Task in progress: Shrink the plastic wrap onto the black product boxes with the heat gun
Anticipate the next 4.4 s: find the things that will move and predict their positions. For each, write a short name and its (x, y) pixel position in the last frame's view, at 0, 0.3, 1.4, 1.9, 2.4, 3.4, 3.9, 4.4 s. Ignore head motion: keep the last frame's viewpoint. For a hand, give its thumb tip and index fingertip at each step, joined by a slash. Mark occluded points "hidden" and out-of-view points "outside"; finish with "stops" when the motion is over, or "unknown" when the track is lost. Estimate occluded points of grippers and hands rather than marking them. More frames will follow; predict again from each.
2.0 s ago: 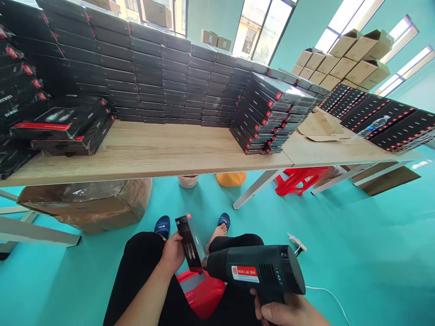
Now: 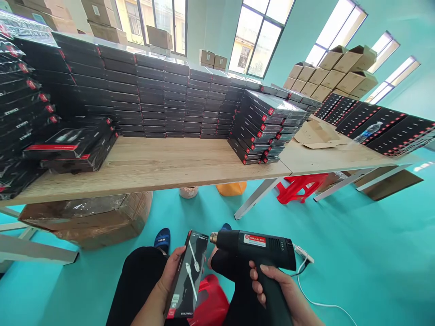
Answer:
black heat gun: (260, 250) (233, 275) (245, 259) (249, 269) (250, 280) (247, 255) (264, 256) (252, 266)
black plastic-wrapped product box: (188, 274) (193, 265) (194, 263) (186, 249) (185, 251) (198, 252) (202, 250) (196, 252)
left hand: (188, 246)/(198, 246) (193, 244)/(202, 246) (191, 244)/(201, 239) (183, 239)/(192, 240) (185, 239)/(190, 240) (197, 259)/(204, 248) stops
right hand: (258, 263)/(250, 263) (244, 308)/(241, 300) (246, 294)/(242, 287) (249, 305)/(245, 311) (246, 314)/(244, 323) (249, 292)/(245, 287) (267, 284)/(259, 278) (254, 301)/(249, 299)

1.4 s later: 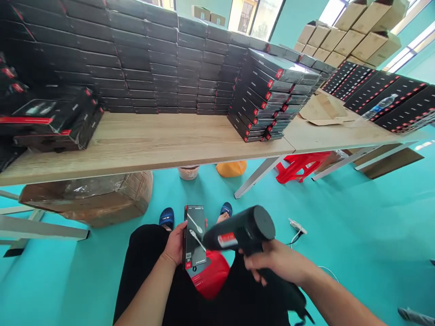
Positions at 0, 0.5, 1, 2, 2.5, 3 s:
black heat gun: (243, 231) (247, 239) (248, 248) (245, 227) (261, 227) (250, 237)
black plastic-wrapped product box: (195, 235) (187, 224) (186, 226) (199, 226) (203, 225) (197, 226)
left hand: (191, 219)/(201, 215) (183, 215)/(192, 216) (185, 216)/(190, 216) (198, 232)/(204, 223) stops
right hand: (244, 260)/(240, 254) (247, 269)/(243, 273) (244, 276)/(243, 282) (247, 258)/(243, 254) (265, 251)/(257, 247) (252, 266)/(247, 263)

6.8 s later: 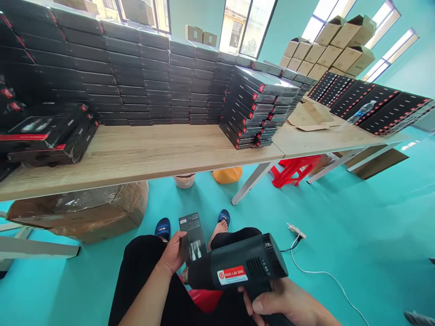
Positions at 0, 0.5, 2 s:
black heat gun: (243, 266) (244, 221) (238, 216)
left hand: (188, 232)/(194, 226) (194, 241)/(193, 228) (183, 231)/(184, 227)
right hand: (255, 300)/(242, 287) (235, 249)/(232, 244) (239, 245)/(235, 241)

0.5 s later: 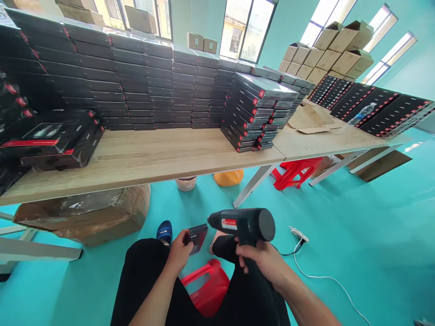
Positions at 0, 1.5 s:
black plastic-wrapped product box: (197, 238) (190, 249)
left hand: (195, 245)/(194, 232) (184, 235)/(185, 230)

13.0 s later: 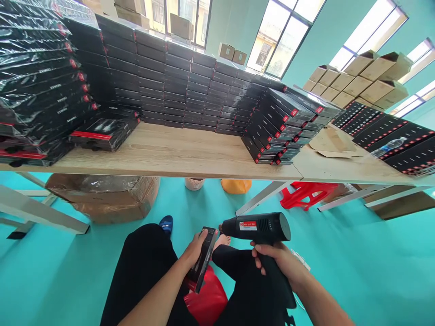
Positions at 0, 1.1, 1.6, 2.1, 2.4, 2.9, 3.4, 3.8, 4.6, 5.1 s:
black heat gun: (260, 228) hidden (273, 250) (259, 251) (267, 256) (255, 267) (252, 274) (277, 245) (258, 239) (237, 267)
black plastic-wrapped product box: (203, 259) (199, 239) (201, 251) (202, 243) (202, 237) (200, 236) (200, 235) (203, 246) (204, 250) (205, 243)
left hand: (206, 228)/(211, 237) (193, 223)/(203, 225) (202, 229)/(211, 238) (199, 228)/(202, 225) (195, 222)/(205, 223) (194, 223)/(201, 223) (193, 221)/(205, 217) (203, 226)/(211, 234) (206, 229)/(211, 236) (203, 229)/(202, 230)

